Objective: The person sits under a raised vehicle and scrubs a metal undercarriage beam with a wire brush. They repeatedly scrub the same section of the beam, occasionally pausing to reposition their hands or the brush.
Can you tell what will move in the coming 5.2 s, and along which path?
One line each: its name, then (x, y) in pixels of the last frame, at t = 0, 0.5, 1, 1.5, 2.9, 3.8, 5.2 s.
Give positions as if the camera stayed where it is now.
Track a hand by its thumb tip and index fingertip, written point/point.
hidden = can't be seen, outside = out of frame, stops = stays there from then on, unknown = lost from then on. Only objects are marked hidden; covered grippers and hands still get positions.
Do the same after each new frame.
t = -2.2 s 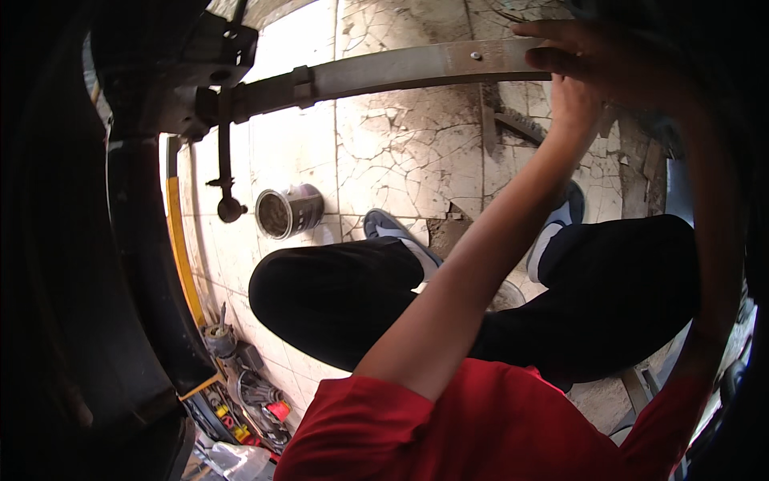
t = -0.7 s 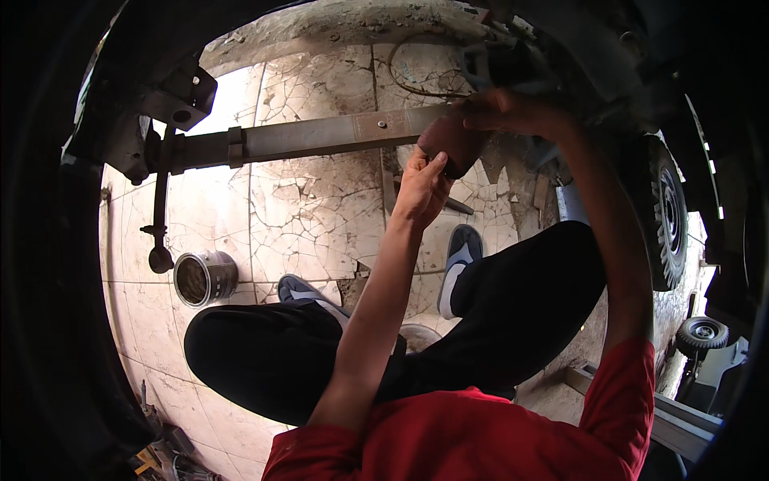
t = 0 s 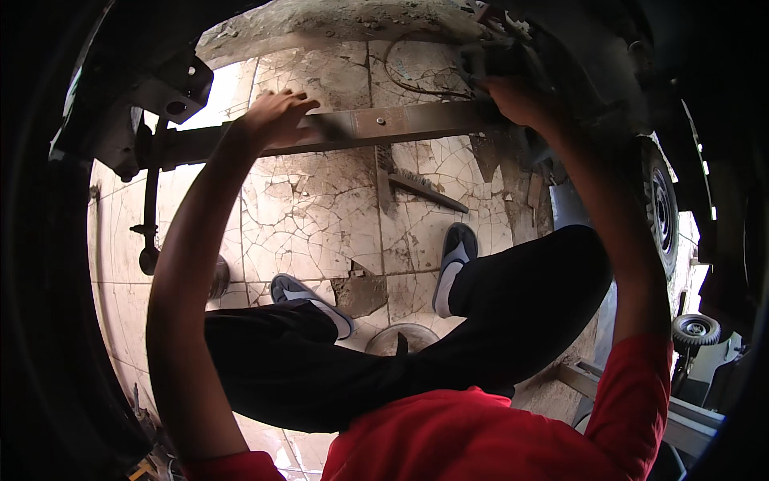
dark reddish-brown sandpaper piece: (308, 126) (312, 132) (313, 132) (313, 129) (309, 124) (321, 123) (364, 125)
left hand: (312, 135)/(314, 105) (308, 155)/(320, 105) (310, 154)/(319, 105) (310, 151)/(317, 102) (317, 146)/(309, 100) (340, 136)/(319, 99) (374, 147)/(368, 102)
right hand: (488, 98)/(478, 83) (447, 135)/(473, 101) (445, 139)/(476, 97) (468, 155)/(477, 96) (464, 157)/(470, 105) (443, 153)/(470, 106) (443, 138)/(473, 102)

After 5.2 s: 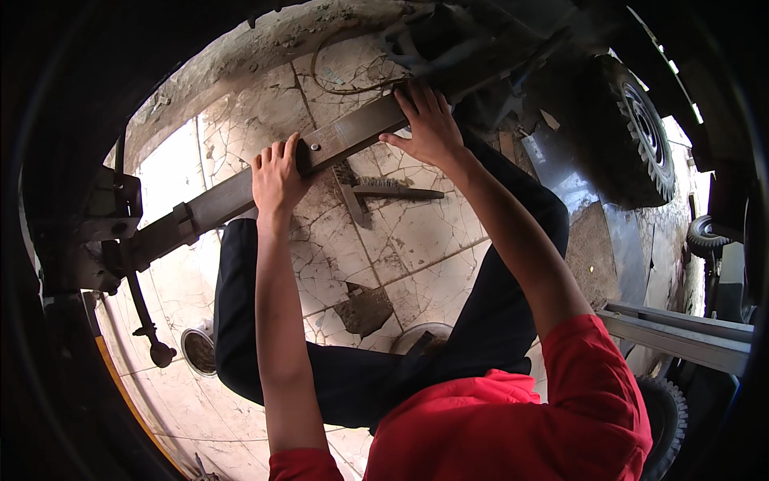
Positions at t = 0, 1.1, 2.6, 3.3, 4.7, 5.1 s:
right hand: (381, 138)/(399, 89) (391, 139)/(399, 88) (386, 132)/(395, 83) (376, 125)/(388, 80) (384, 135)/(396, 96) (399, 131)/(402, 90)

